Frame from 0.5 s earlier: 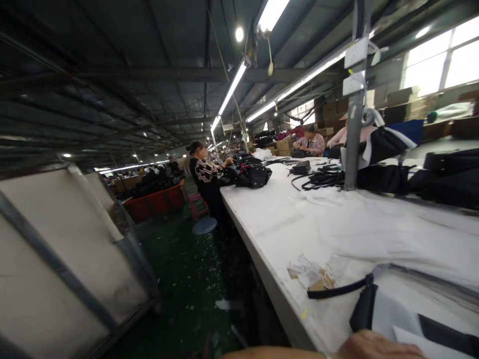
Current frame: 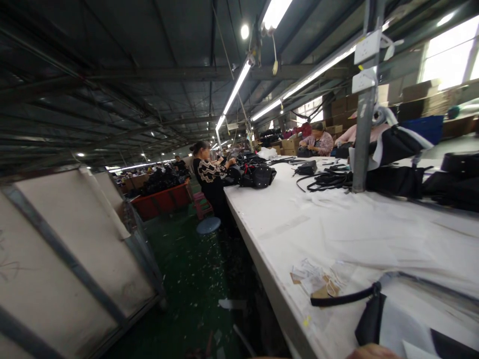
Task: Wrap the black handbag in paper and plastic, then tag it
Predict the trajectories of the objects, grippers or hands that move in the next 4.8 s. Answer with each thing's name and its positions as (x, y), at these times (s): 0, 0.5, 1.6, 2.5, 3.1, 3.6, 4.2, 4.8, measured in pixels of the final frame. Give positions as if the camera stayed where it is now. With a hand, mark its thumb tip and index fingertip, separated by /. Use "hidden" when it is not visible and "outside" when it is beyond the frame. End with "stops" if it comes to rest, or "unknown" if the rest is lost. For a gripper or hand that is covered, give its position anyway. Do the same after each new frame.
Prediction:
translucent white wrapping strip: hidden hidden hidden outside (453, 323) outside outside outside

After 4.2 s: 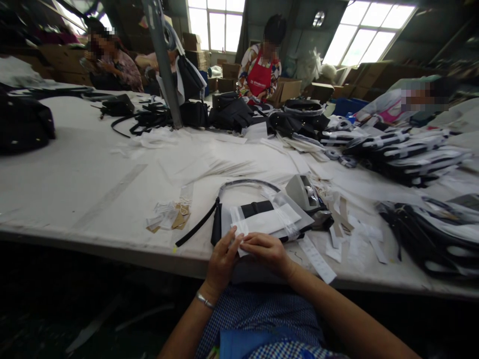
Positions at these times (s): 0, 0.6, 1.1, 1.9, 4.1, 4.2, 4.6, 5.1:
black handbag with white wrapping: (258, 221) (258, 221) (258, 221) (261, 220) (255, 222) (267, 228) (263, 222) (261, 222)
translucent white wrapping strip: (239, 225) (239, 228) (238, 227) (245, 267) (242, 229) (248, 266) (251, 272) (244, 264)
left hand: (240, 249)/(242, 236) (238, 250)/(247, 239) (239, 250)/(247, 240) (242, 250)/(249, 236) (254, 249)/(254, 241) (257, 250)/(258, 239) (247, 249)/(255, 243) (244, 249)/(254, 242)
right hand: (249, 251)/(240, 248) (236, 215)/(233, 213) (248, 242)/(241, 228) (250, 278)/(247, 282) unknown

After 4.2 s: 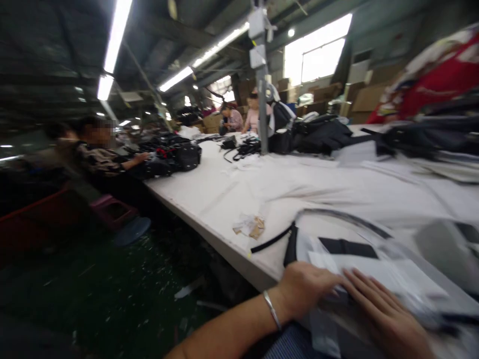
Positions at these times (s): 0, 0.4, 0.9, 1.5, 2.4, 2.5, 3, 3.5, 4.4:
black handbag with white wrapping: (359, 274) (354, 264) (351, 263) (350, 261) (344, 260) (344, 259) (348, 263) (344, 262) (329, 255)
translucent white wrapping strip: (323, 309) (327, 318) (318, 306) (334, 332) (327, 277) (327, 275) (328, 275) (326, 273) (304, 261)
left hand: (339, 295)/(343, 283) (324, 287)/(337, 285) (320, 286)/(335, 284) (319, 286)/(335, 286) (315, 281)/(321, 282) (315, 281)/(320, 281) (316, 280)/(324, 271) (317, 281)/(323, 270) (294, 266)/(302, 258)
right hand: (358, 297)/(339, 277) (355, 293)/(337, 273) (323, 330)/(310, 315) (350, 350)/(330, 339) (326, 264)/(323, 264) (324, 264)/(322, 263) (316, 254)/(322, 254) outside outside

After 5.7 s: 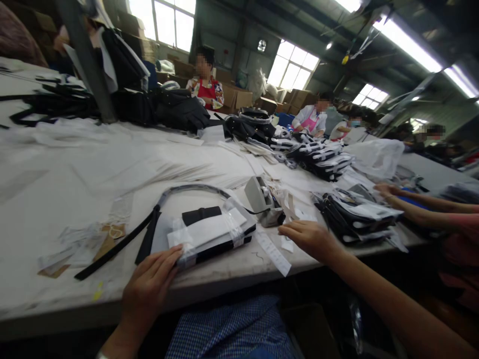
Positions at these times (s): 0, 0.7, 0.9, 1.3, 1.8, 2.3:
right hand: (286, 231)/(281, 234) (188, 246)/(191, 240) (187, 246)/(186, 240) (186, 241)/(182, 238) (179, 235)/(182, 224) (178, 208)/(178, 204)

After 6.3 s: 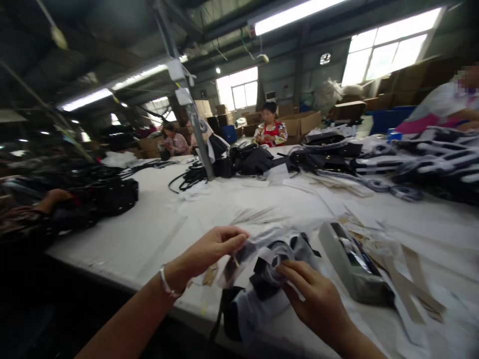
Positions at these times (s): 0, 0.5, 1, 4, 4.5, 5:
black handbag with white wrapping: (268, 287) (285, 310) (282, 314) hidden hidden (286, 282)
left hand: (255, 237)/(257, 244) (281, 307)/(279, 272) (275, 290)/(272, 285) unknown

